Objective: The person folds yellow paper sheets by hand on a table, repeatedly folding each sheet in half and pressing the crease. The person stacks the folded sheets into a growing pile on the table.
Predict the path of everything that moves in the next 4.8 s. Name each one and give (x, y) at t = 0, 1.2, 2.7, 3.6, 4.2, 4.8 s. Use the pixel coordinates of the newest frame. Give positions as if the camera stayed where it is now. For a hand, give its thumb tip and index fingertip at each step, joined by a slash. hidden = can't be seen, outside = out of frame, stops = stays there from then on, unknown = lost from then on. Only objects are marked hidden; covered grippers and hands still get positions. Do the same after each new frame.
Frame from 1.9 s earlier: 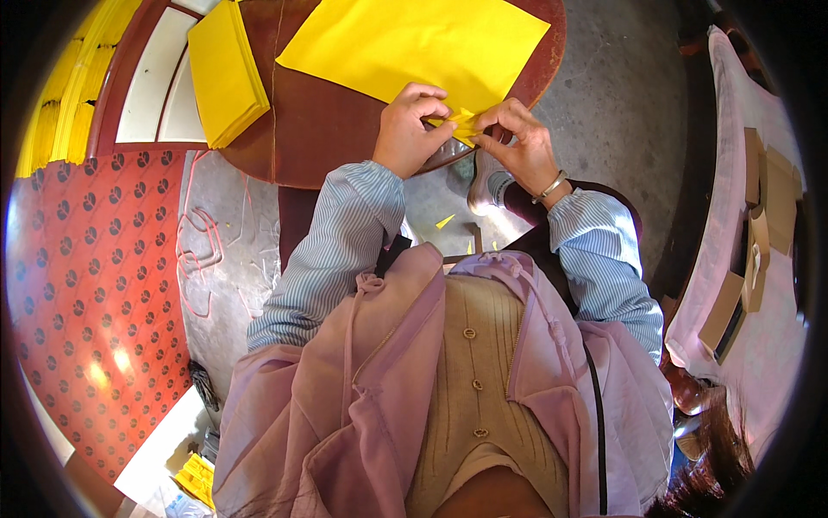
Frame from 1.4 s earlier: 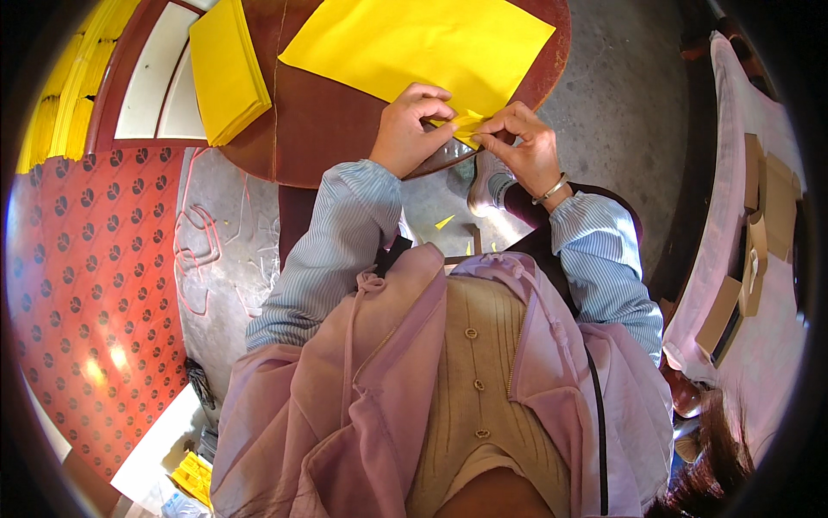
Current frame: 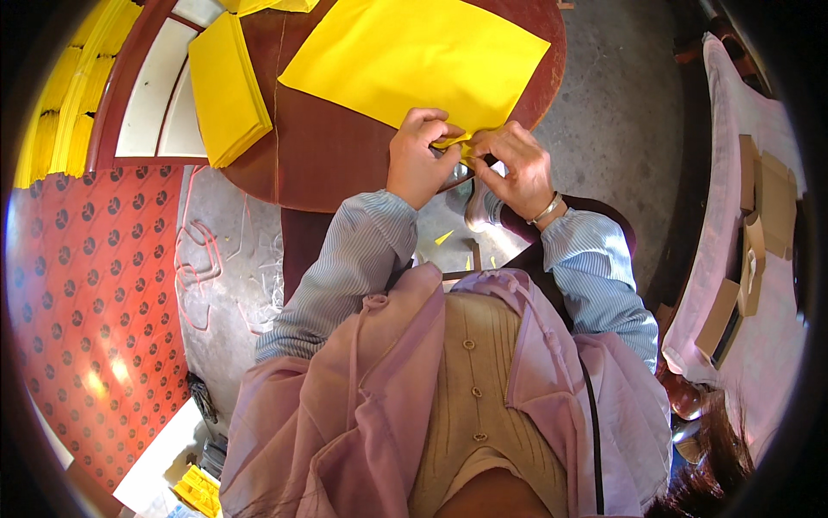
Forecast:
left hand: (458, 146)/(454, 133) (455, 143)/(447, 137) (448, 137)/(439, 127) (447, 136)/(442, 124) (447, 143)/(444, 130) (447, 132)/(438, 124)
right hand: (477, 160)/(481, 150) outside (473, 148)/(475, 135) (471, 143)/(474, 130) (472, 142)/(476, 134) (479, 163)/(470, 145)

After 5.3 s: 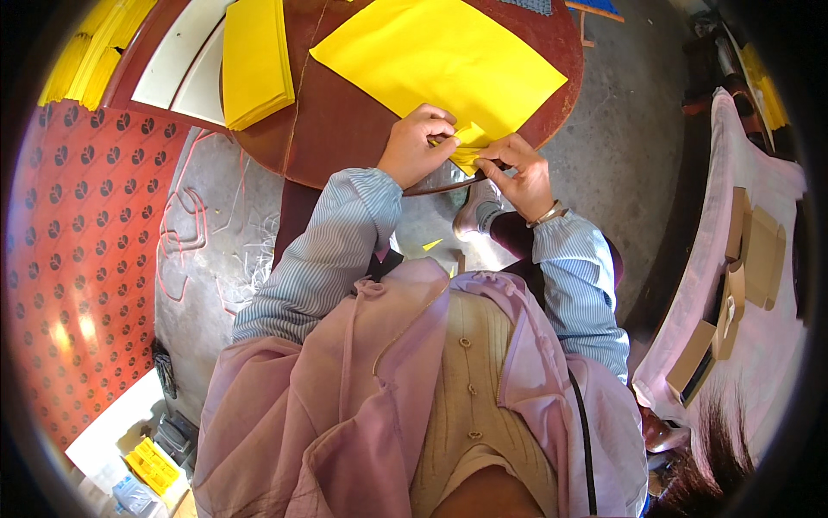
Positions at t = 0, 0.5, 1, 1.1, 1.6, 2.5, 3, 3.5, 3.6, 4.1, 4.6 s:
left hand: (455, 143)/(451, 135) (454, 152)/(455, 135) (458, 140)/(450, 132) (458, 140)/(450, 132) (454, 140)/(449, 132) (456, 141)/(450, 134) (446, 149)/(453, 135) (449, 150)/(450, 138) (451, 151)/(451, 139) (456, 147)/(451, 137) (425, 92)/(429, 86)
right hand: (482, 164)/(482, 154) (478, 157)/(483, 150) (486, 173)/(484, 156) (484, 175)/(479, 158) (477, 162)/(481, 152) (476, 159)/(480, 144) (475, 158)/(481, 149) (476, 159)/(481, 149) (475, 159)/(480, 149) (485, 157)/(489, 128) (475, 157)/(469, 138)

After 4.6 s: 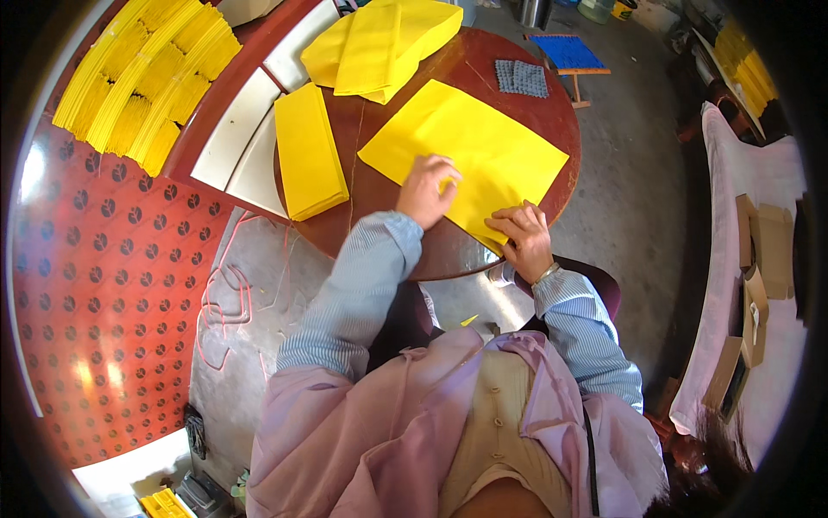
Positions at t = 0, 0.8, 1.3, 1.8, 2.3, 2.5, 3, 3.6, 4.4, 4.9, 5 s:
bunch of yellow paper sheets: (466, 155) (481, 190) (483, 184) (482, 182) (479, 182) (481, 180) (481, 174) (484, 172) (480, 171) (497, 177) (495, 203)
left hand: (455, 187)/(457, 182) (405, 166)/(404, 158) (402, 189)/(381, 159) (397, 189)/(372, 155) (401, 194)/(379, 155) (403, 179)/(399, 146) (469, 189)/(447, 153) (465, 189)/(439, 152) (448, 189)/(441, 185) (474, 177)/(472, 159) (456, 180)/(465, 163)
right hand: (500, 238)/(494, 223) (558, 213)/(557, 206) (552, 212)/(566, 181) (553, 212)/(576, 186) (551, 212)/(570, 185) (550, 210)/(568, 181) (547, 200)/(568, 172) (517, 196)/(529, 167) (518, 190)/(532, 165) (537, 166)/(539, 138) (535, 161)/(542, 128)

